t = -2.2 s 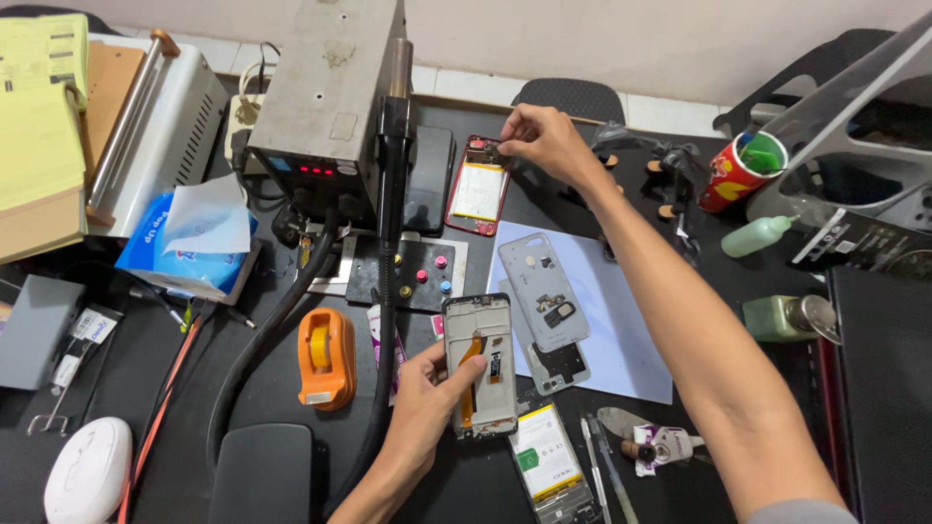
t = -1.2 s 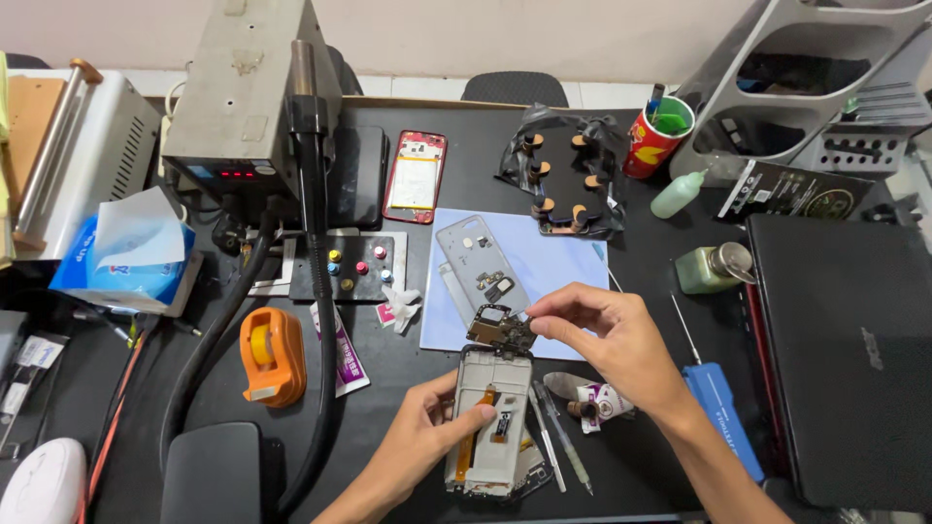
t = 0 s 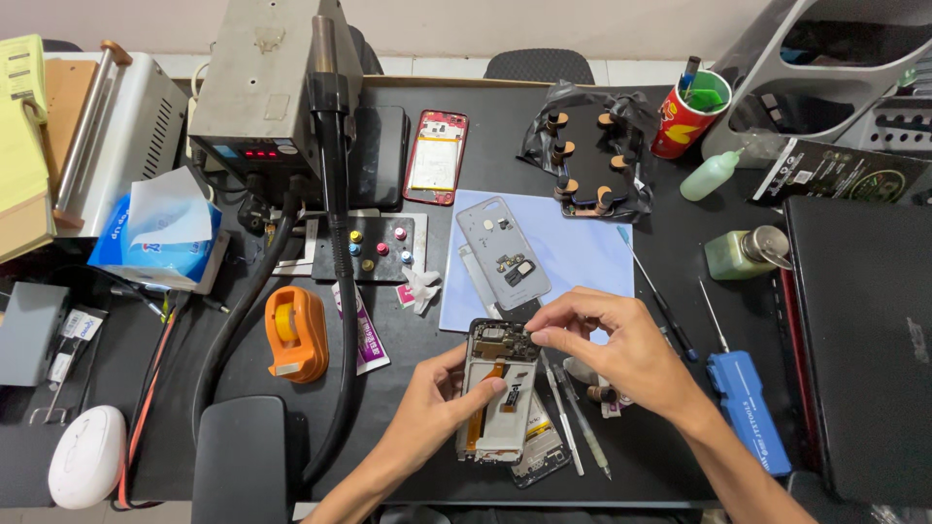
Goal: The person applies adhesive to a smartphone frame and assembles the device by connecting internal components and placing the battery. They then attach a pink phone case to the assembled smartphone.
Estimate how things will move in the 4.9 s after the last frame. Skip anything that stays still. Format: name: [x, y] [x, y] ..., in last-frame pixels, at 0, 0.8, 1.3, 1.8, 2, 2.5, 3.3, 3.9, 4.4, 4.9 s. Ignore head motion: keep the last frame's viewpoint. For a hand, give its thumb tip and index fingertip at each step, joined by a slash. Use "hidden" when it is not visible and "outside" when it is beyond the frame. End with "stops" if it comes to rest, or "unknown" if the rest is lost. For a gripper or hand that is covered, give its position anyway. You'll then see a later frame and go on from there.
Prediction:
phone motherboard: [504, 342] [503, 346] [502, 347] [503, 353] [502, 354] [490, 344] [494, 345] [486, 348] stops
left hand: [504, 387]/[511, 360] [500, 383]/[509, 361] [503, 383]/[512, 357] [487, 362]/[509, 361] [486, 363]/[508, 362] [463, 350]/[494, 366] [488, 373]/[502, 359] stops
right hand: [544, 341]/[535, 330] [539, 340]/[532, 330] [537, 340]/[530, 328] [530, 346]/[547, 327] [530, 346]/[547, 327] [523, 350]/[510, 342] [519, 350]/[521, 347] [505, 359]/[510, 353] stops

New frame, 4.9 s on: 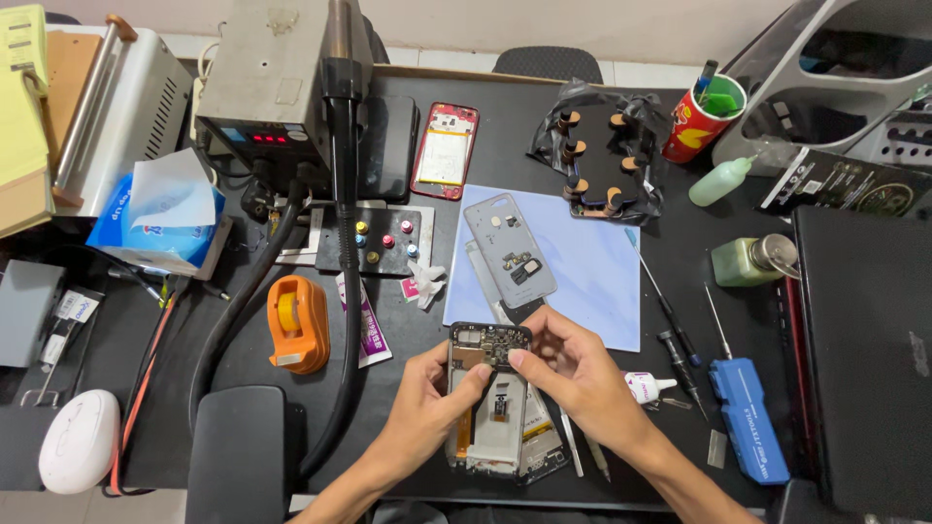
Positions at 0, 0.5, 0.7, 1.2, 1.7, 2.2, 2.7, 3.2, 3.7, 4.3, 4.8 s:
open smartphone frame with orange flex cable: [488, 400] [483, 389] [464, 365] [470, 376] [470, 379] [489, 397] [496, 414] [495, 436] [494, 448] [493, 447] [490, 436]
phone motherboard: [489, 348] [479, 328] [451, 309] [470, 324] [473, 327] [502, 347] [519, 367] [526, 389] [531, 402] [529, 403] [516, 385]
tiny camera module: hidden hidden [509, 222] [505, 217] [500, 217] [553, 268] [548, 325] [523, 363] [508, 376] [506, 377] hidden
left hand: [487, 370]/[498, 361] [474, 353]/[488, 343] [451, 329]/[464, 324] [467, 341]/[481, 336] [470, 344]/[486, 339] [495, 364]/[506, 365] [507, 383]/[520, 363] [511, 385]/[529, 381] [511, 388]/[532, 390] [507, 383]/[529, 391] [493, 370]/[519, 380]
right hand: [514, 359]/[514, 351] [528, 336]/[518, 317] [578, 279]/[578, 255] [520, 224]/[515, 214] [506, 216]/[510, 213] [558, 273]/[554, 269] [557, 332]/[549, 319] [543, 376]/[534, 359] [528, 384]/[519, 369] [523, 387]/[515, 372] [532, 368]/[519, 347]

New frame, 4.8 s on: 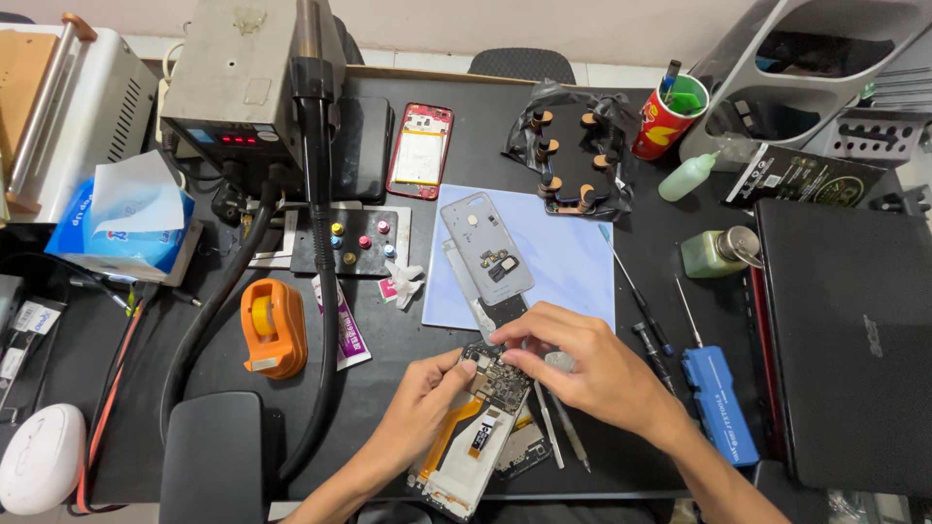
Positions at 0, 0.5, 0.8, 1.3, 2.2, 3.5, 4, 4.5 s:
open smartphone frame with orange flex cable: [472, 431] [471, 409] [463, 397] [459, 395] [474, 413] [465, 405] [459, 408] [468, 408]
phone motherboard: [497, 380] [482, 349] [469, 338] [469, 339] [488, 365] [472, 353] [466, 356] [482, 355]
small camera module: hidden [484, 218] [478, 217] [490, 254] [482, 343] [480, 339] [470, 343] [483, 341]
left hand: [473, 365]/[499, 375] [459, 343]/[486, 359] [461, 348]/[476, 343] [466, 351]/[479, 339] [488, 376]/[495, 362] [476, 365]/[485, 354] stops
right hand: [511, 361]/[497, 341] [523, 265]/[521, 255] [485, 226]/[483, 215] [508, 265]/[501, 249] [502, 363]/[491, 348] [496, 356]/[493, 331] [490, 359]/[486, 341] [506, 332]/[494, 321]

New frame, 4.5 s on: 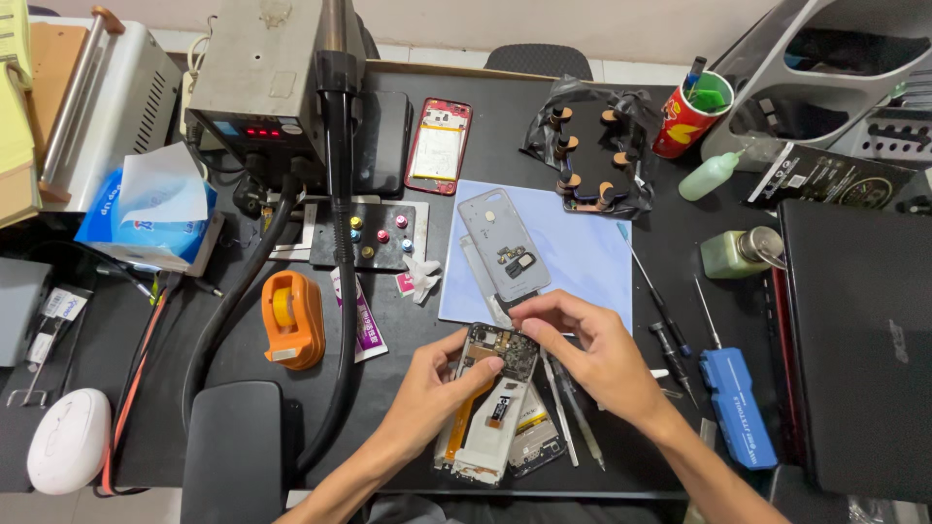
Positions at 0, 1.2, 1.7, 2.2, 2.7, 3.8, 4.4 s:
open smartphone frame with orange flex cable: [486, 405] [490, 411] [483, 398] [476, 356] [479, 340] [485, 337] [514, 357]
phone motherboard: [501, 352] [501, 360] [492, 345] [465, 300] [461, 290] [467, 286] [503, 312]
white phone battery with yellow edges: [437, 153] [437, 153] [437, 153] [430, 151] [439, 142] [565, 344] [532, 380]
left hand: [498, 365]/[507, 351] [503, 376]/[512, 361] [491, 354]/[502, 346] [451, 323]/[473, 306] [455, 343]/[467, 289] [475, 357]/[465, 287] [501, 399]/[487, 308]
right hand: [527, 329]/[514, 318] [511, 358]/[512, 347] [513, 317]/[504, 303] [425, 177]/[438, 115] [430, 151]/[448, 123] [589, 343]/[580, 314] [556, 380]/[551, 351]

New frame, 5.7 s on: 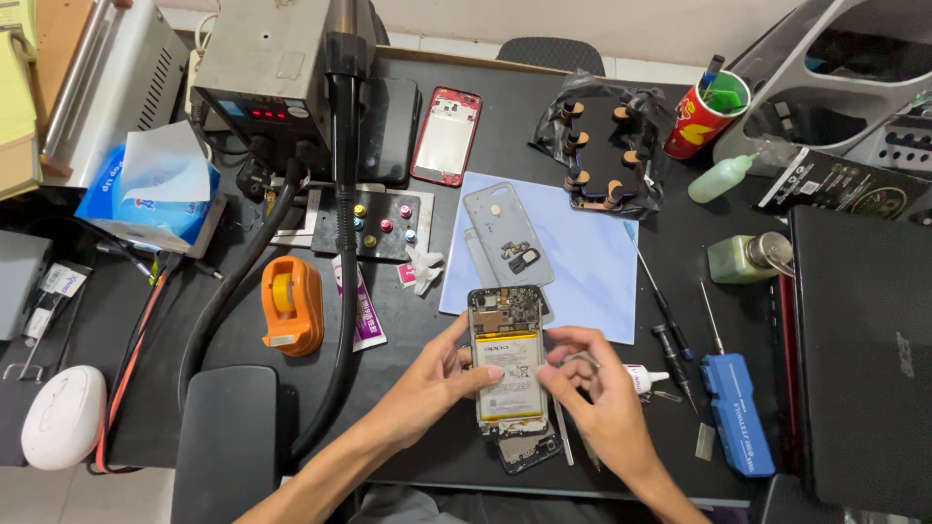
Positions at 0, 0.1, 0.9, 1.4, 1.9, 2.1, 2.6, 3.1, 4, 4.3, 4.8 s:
open smartphone frame with orange flex cable: [508, 362] [508, 361] [504, 344] [520, 414] [486, 372] [482, 369] [485, 376] [494, 392] stops
phone motherboard: [504, 310] [504, 309] [481, 290] [511, 466] [474, 428] [472, 424] [478, 432] [483, 448] stops
white phone battery with yellow edges: [510, 377] [510, 376] [516, 354] [520, 400] [477, 355] [469, 350] [481, 362] [501, 381] stops
small charging circuit board: [515, 249] [515, 249] [515, 249] [515, 249] [511, 242] [511, 244] [577, 285] [546, 319] [516, 326] [518, 328] [528, 330]
left hand: [501, 374]/[506, 311] [499, 372]/[501, 308] [488, 359]/[484, 296] [519, 407]/[533, 379] [485, 353]/[499, 330] [478, 348]/[490, 325] [484, 355]/[496, 329] [498, 372]/[508, 347] stops
right hand: [544, 375]/[550, 341] [536, 382]/[538, 347] [537, 387]/[539, 340] [529, 368]/[524, 325] [500, 253]/[504, 233] [499, 249]/[509, 232] [559, 296]/[568, 284] [563, 331]/[549, 324] [538, 338]/[531, 319] [545, 343]/[534, 324] [559, 320]/[541, 298]

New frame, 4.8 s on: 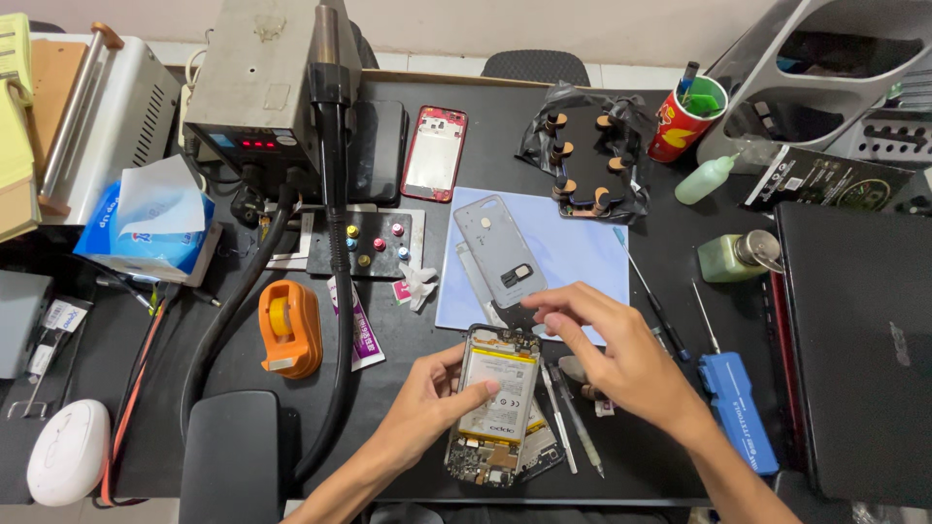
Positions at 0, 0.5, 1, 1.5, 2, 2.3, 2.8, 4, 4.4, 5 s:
open smartphone frame with orange flex cable: [494, 406] [497, 407] [497, 408] [478, 306] [443, 314] [419, 305] [413, 297] [453, 316] [457, 325] [440, 313]
phone motherboard: [484, 461] [487, 456] [485, 461] [422, 291] [423, 268] [393, 261] [389, 250] [439, 266] [443, 278] [422, 266]
white phone battery with yellow edges: [497, 394] [500, 399] [502, 399] [489, 307] [447, 326] [425, 315] [419, 306] [457, 327] [460, 337] [444, 324]
pink-red phone housing: [434, 153] [434, 153] [434, 153] [434, 153] [434, 153] [434, 153] [434, 153] [568, 246] [583, 282] [555, 223]
small charging circuit board: [521, 339] [523, 347] [521, 344] [486, 362] [452, 380] [434, 368] [431, 358] [456, 381] [458, 392] [445, 378]
left hand: [495, 390]/[507, 359] [500, 394]/[512, 359] [502, 393]/[515, 359] [383, 305]/[450, 308] [446, 332]/[433, 290] [425, 319]/[411, 277] [418, 310]/[399, 268] [447, 326]/[441, 285] [456, 334]/[451, 293] [436, 323]/[434, 285]
right hand: [549, 328]/[530, 308] [526, 355]/[504, 340] [519, 347]/[512, 348] [545, 317]/[535, 311] [474, 383]/[467, 366] [499, 346]/[507, 327] [447, 168]/[466, 149] [596, 257]/[568, 223] [625, 285]/[569, 281] [580, 230]/[553, 206]

